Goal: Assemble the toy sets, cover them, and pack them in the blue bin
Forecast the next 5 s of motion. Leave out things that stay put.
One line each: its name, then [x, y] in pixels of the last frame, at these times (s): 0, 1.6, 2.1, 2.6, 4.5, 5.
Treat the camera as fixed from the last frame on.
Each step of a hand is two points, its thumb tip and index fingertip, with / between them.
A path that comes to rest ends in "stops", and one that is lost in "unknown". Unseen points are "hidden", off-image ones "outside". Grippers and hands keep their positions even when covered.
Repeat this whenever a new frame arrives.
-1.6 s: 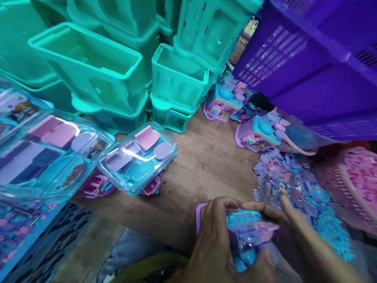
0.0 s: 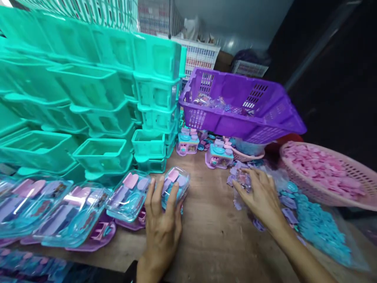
pink and teal toy set: [220, 155] [230, 225] [227, 241] [227, 241] [214, 227] [211, 228]
clear plastic cover: [176, 183] [169, 179] stops
clear plastic cover: hidden [271, 187] [273, 197] [232, 194] hidden [218, 224]
left hand: [174, 202]/[180, 183] [230, 232]/[222, 197] [282, 226]/[272, 170] [247, 214]/[232, 178] [219, 262]/[204, 205] [221, 266]/[204, 201]
right hand: [235, 185]/[238, 176] [280, 183]/[276, 176] [292, 184]/[274, 181] [272, 188]/[270, 172] unknown

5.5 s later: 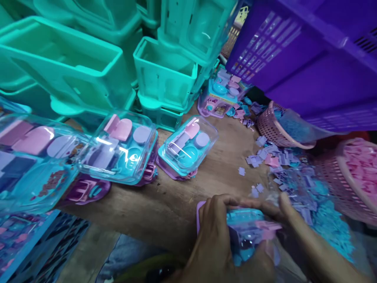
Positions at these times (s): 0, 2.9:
pink and teal toy set: [243, 234] [203, 213]
clear plastic cover: [258, 242] [213, 214]
right hand: [277, 211]/[245, 198] [316, 210]/[303, 198]

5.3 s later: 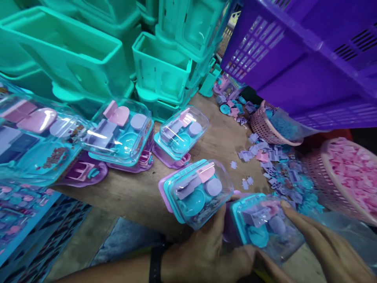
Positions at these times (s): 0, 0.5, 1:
pink and teal toy set: [259, 224] [263, 226] [257, 233]
clear plastic cover: [272, 226] [272, 228] [272, 240]
left hand: [260, 256]/[253, 199] [287, 249]/[254, 196] [271, 245]/[245, 209]

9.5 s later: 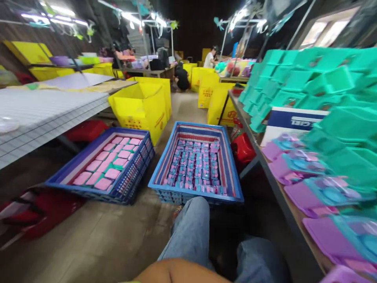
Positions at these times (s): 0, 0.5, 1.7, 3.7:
covered pink and teal toy set: [251, 203] [192, 160] [171, 174] [170, 173]

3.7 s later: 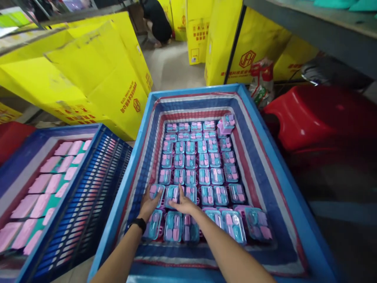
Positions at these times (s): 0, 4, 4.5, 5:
right hand: [167, 202]/[178, 187] [218, 190]/[223, 176] unknown

